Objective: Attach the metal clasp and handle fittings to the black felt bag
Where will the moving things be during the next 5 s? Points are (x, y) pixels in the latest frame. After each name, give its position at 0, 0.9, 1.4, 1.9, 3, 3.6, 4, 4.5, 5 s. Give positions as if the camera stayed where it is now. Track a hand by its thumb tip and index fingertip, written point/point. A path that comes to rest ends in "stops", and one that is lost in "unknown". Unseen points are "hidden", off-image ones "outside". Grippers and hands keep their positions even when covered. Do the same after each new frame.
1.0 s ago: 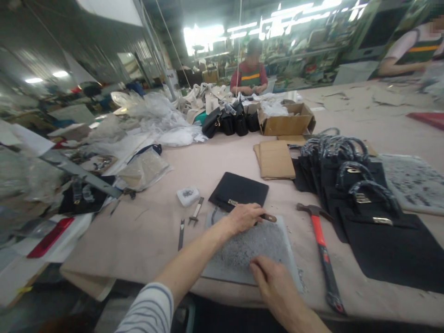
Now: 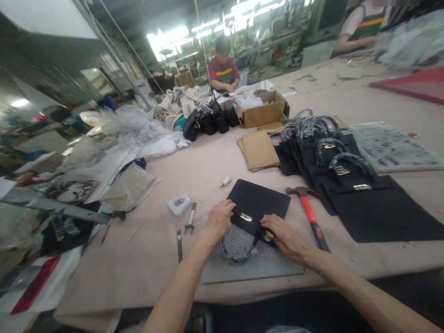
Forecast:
black felt bag panel with wrapped handle: (257, 207) (252, 209) (254, 208) (249, 210) (248, 211) (248, 211) (248, 211) (248, 210) (248, 216)
flat dark metal chisel: (180, 246) (180, 246) (180, 246) hidden (217, 250) (219, 245) (221, 244) (216, 215) (223, 224)
left hand: (232, 214)/(239, 209) (218, 228)/(226, 230) (227, 237)/(230, 237) (189, 231)/(189, 230) (209, 262)/(202, 250) (228, 247)/(226, 249) (233, 251)/(231, 244) (225, 216)/(222, 214) (232, 227)/(231, 225)
right hand: (273, 233)/(260, 228) (278, 234)/(266, 235) (274, 234)/(264, 227) (274, 231)/(263, 220) (235, 248)/(241, 255) (238, 254)/(236, 266) (239, 250)/(241, 271) (262, 249)/(253, 225) (274, 258)/(256, 235)

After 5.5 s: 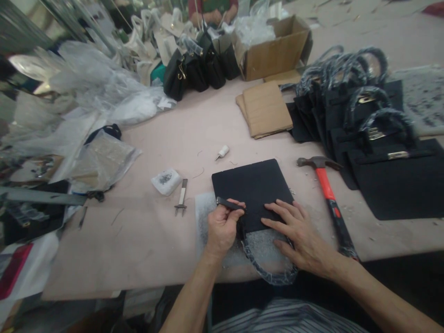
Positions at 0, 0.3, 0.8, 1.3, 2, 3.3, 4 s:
claw hammer with red and black handle: (330, 197) (330, 197) (330, 197) (332, 199) hidden (339, 216) (336, 213)
flat dark metal chisel: (230, 204) (232, 205) (241, 206) (244, 208) (251, 210) (252, 209) (238, 207)
left hand: (241, 209)/(240, 205) (242, 210)/(243, 205) (249, 212)/(251, 208) (252, 213)/(254, 210) (257, 216)/(259, 213) (256, 216)/(259, 210) (247, 209)/(249, 206)
right hand: (278, 239)/(261, 222) (289, 225)/(282, 208) (297, 222)/(295, 208) (340, 219)/(341, 204) unknown

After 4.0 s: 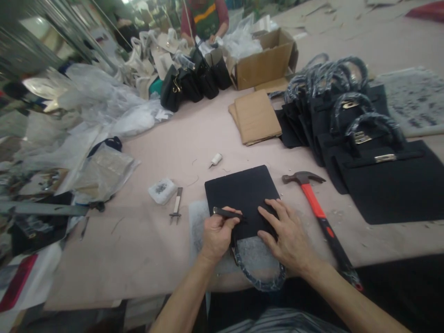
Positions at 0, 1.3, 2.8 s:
flat dark metal chisel: (227, 214) (240, 214) (248, 215)
left hand: (235, 216)/(237, 213) (247, 220)/(250, 216) (251, 222)/(254, 219)
right hand: (262, 228)/(259, 209) (320, 216)/(323, 212) (311, 212)/(311, 205)

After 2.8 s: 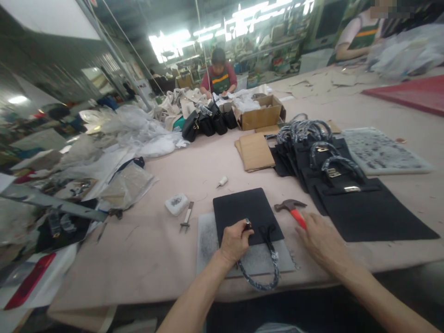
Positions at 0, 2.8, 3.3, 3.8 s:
flat dark metal chisel: (247, 225) hidden (175, 232) (175, 232)
left hand: (249, 230)/(251, 228) (191, 198)/(187, 189) (136, 221)/(143, 220) (146, 202)/(150, 199)

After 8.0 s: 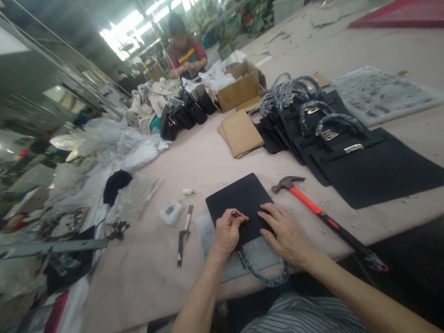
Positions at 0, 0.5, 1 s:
claw hammer with red and black handle: (323, 215) (319, 214) (306, 225)
left hand: (241, 216)/(242, 217) (243, 222)/(249, 223) (244, 224)/(249, 224)
right hand: (264, 228)/(257, 216) (311, 210)/(313, 207) (288, 216)/(295, 225)

